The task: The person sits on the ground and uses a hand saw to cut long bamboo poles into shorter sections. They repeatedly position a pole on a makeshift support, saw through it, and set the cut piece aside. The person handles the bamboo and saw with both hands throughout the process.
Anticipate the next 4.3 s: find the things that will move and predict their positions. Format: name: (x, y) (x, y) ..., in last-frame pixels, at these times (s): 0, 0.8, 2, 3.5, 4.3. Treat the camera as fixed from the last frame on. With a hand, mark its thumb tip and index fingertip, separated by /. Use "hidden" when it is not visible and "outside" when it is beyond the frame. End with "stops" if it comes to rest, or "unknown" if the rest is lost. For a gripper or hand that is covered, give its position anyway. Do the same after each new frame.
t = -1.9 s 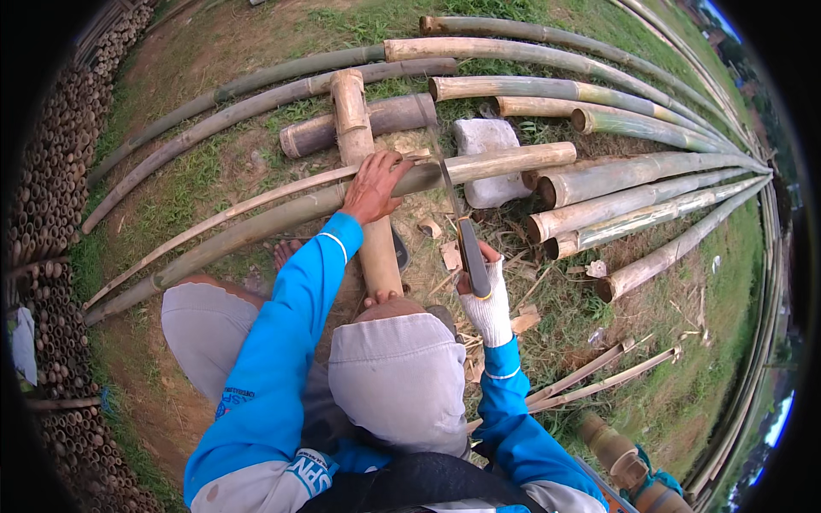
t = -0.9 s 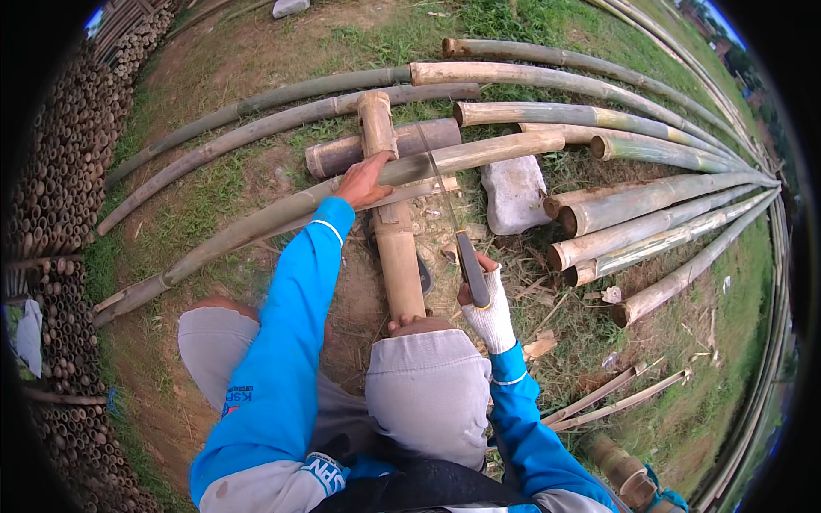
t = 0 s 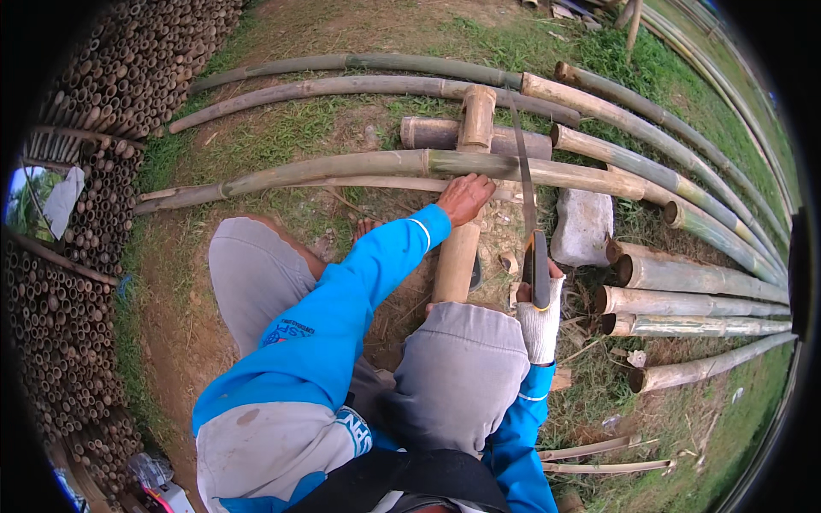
hand saw with yellow and black handle: (530, 212) (534, 221) (531, 212) (516, 262) (515, 282)
long greenish bamboo pole: (353, 165) (380, 162) (353, 171) (357, 173) (407, 168)
thin split bamboo strip: (359, 182) (328, 220) stops
left hand: (487, 199)/(487, 194) (505, 185)/(510, 153) (495, 188)/(500, 165) (486, 192)/(496, 167) (488, 191)/(495, 170)
right hand: (526, 289)/(544, 257) (521, 285)/(542, 256) (516, 278)/(542, 250) (492, 340)/(519, 308) (491, 343)/(526, 309)

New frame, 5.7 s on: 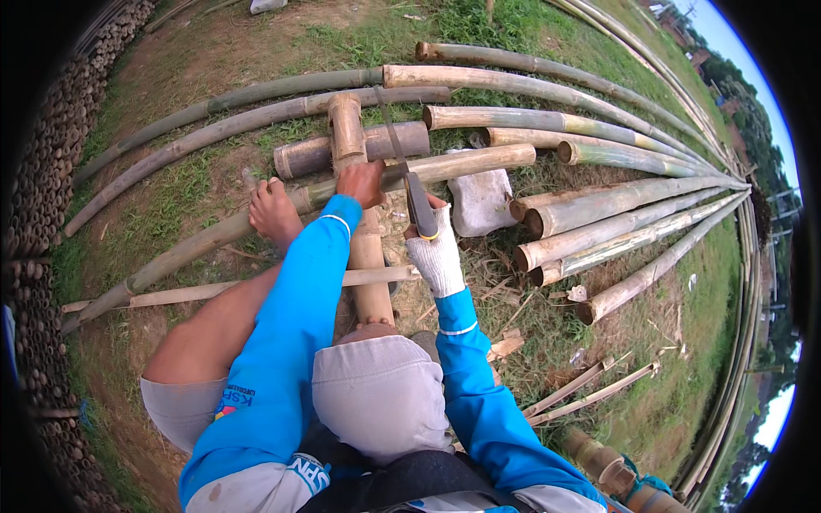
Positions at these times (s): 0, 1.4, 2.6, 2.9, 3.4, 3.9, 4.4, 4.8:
hand saw with yellow and black handle: (407, 169) (411, 214) (417, 201) (424, 226) (437, 279) (424, 265) (408, 188) (412, 238)
long greenish bamboo pole: (244, 224) (234, 229) (220, 238) (219, 238) (229, 233) (231, 230) (238, 225) (231, 230)
right hand: (409, 227)/(424, 190) (423, 282)/(434, 244) (438, 256)/(445, 237) (457, 304)/(465, 283) (454, 374)/(468, 349) (433, 341)/(445, 308) (416, 263)/(428, 225) (428, 316)/(439, 281)

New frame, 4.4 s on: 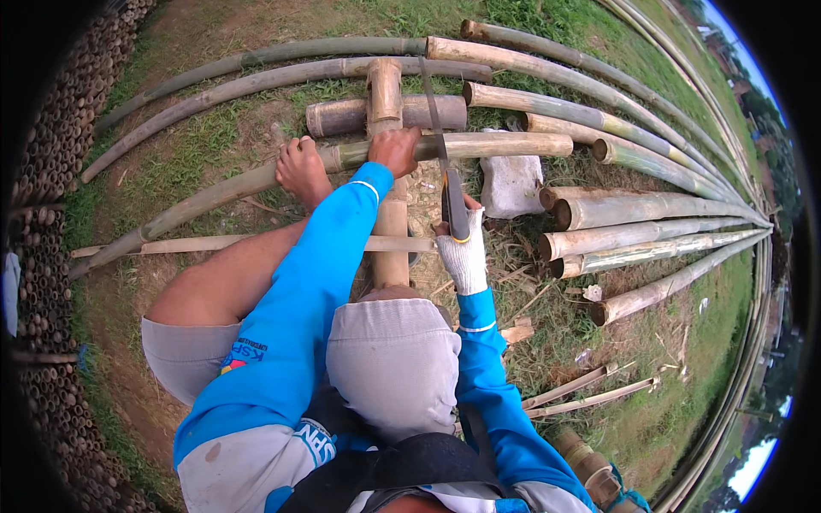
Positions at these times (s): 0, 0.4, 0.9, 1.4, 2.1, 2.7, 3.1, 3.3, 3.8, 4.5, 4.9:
hand saw with yellow and black handle: (444, 160) (441, 211) (446, 270) (448, 270) (424, 153) (449, 270) (443, 180) (450, 279) (450, 232) (449, 267) (437, 153)
long greenish bamboo pole: (263, 178) (255, 182) (250, 188) (258, 184) (332, 157) (309, 171) (254, 188) (254, 191) (264, 187) (256, 191) (262, 186)
right hand: (442, 237)/(460, 200) (446, 293)/(463, 258) (453, 351)/(468, 318) (444, 342)/(465, 304) (415, 216)/(439, 178) (437, 362)/(462, 324) (441, 237)/(458, 208) (453, 353)/(471, 323) (451, 313)/(469, 287) (451, 342)/(467, 316) (441, 237)/(454, 208)

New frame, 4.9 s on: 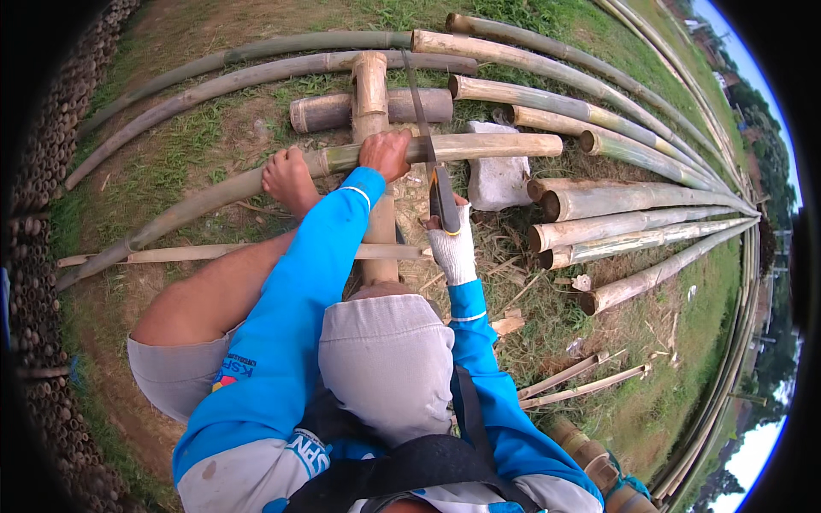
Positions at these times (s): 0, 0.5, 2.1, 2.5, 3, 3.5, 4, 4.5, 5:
hand saw with yellow and black handle: (428, 147) (434, 168) (460, 281) (449, 239) (438, 166) (515, 299) (473, 309) (459, 249) (459, 249)
long greenish bamboo pole: (250, 183) (252, 183) (235, 192) (231, 183) (230, 180) (236, 181) (229, 191) (247, 194) (249, 178)
left hand: (403, 162)/(401, 146) (402, 161)/(402, 146) (398, 169)/(394, 147) (396, 159)/(392, 138) (396, 157)/(393, 141) (399, 158)/(402, 122) (283, 114)/(296, 86) (185, 221)/(199, 197) (177, 223)/(183, 210)
right hand: (433, 233)/(446, 203) (430, 239)/(447, 209) (438, 361)/(453, 325) (423, 319)/(441, 283) (421, 229)/(433, 201) (502, 340)/(498, 321) (443, 383)/(456, 360) (462, 289)/(468, 268) (457, 151)/(458, 145)

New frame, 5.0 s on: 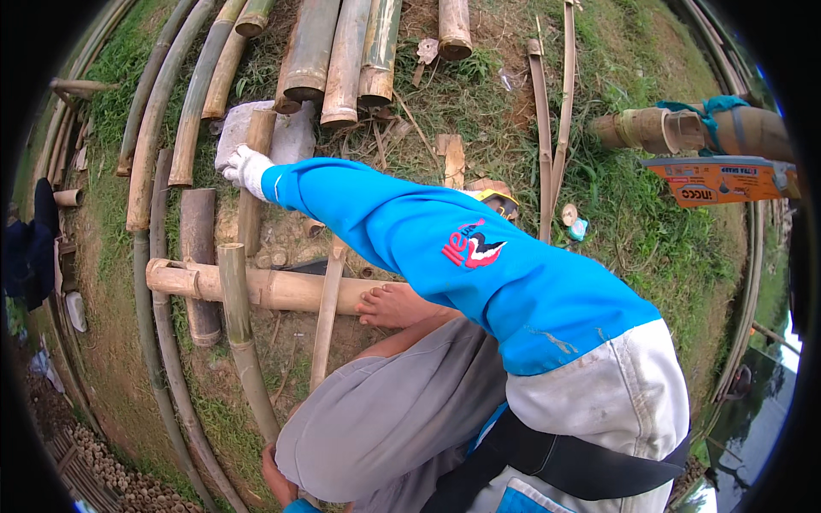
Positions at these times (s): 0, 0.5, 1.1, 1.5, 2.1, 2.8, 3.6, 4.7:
long greenish bamboo pole: (254, 385) (262, 404) (271, 382) (279, 419) (285, 422) (197, 384) (126, 305) (126, 305)
thin split bamboo strip: (323, 333) (323, 333) (323, 333) (323, 333) (323, 333) (323, 333) (344, 359) (337, 305)
short tan bamboo section: (255, 177) (378, 199) (420, 159) stops
left hand: (281, 456)/(273, 446) (282, 458)/(270, 448) (268, 436)/(263, 448) (282, 454)/(291, 444) (278, 443)/(287, 434) (197, 417)/(209, 399) (215, 358)/(202, 342) (328, 186)/(314, 157)
right hand: (246, 180)/(240, 177) (411, 218)/(407, 188) (327, 221)/(310, 194) (239, 233)/(237, 217) (264, 186)/(260, 180) (207, 196)/(210, 181) (347, 213)/(336, 201) (341, 55)/(370, 32)

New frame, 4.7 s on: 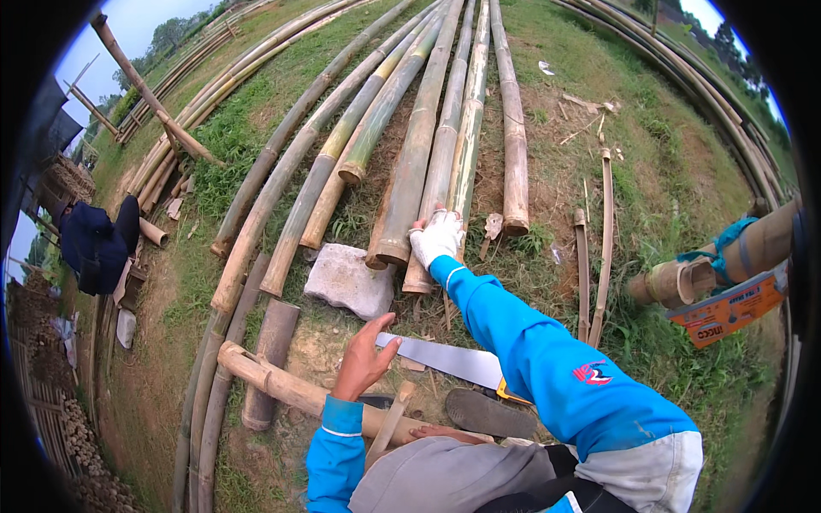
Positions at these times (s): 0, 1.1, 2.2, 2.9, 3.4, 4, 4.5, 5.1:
left hand: (395, 344)/(386, 318) (343, 309)/(335, 296) (289, 279)/(269, 270) (288, 278)/(267, 269) (287, 278)/(267, 269) (318, 235)/(301, 230) (310, 238)/(313, 243) (312, 236)/(312, 240)
right hand: (414, 225)/(439, 205) (420, 223)/(443, 203) (428, 220)/(449, 200) stops

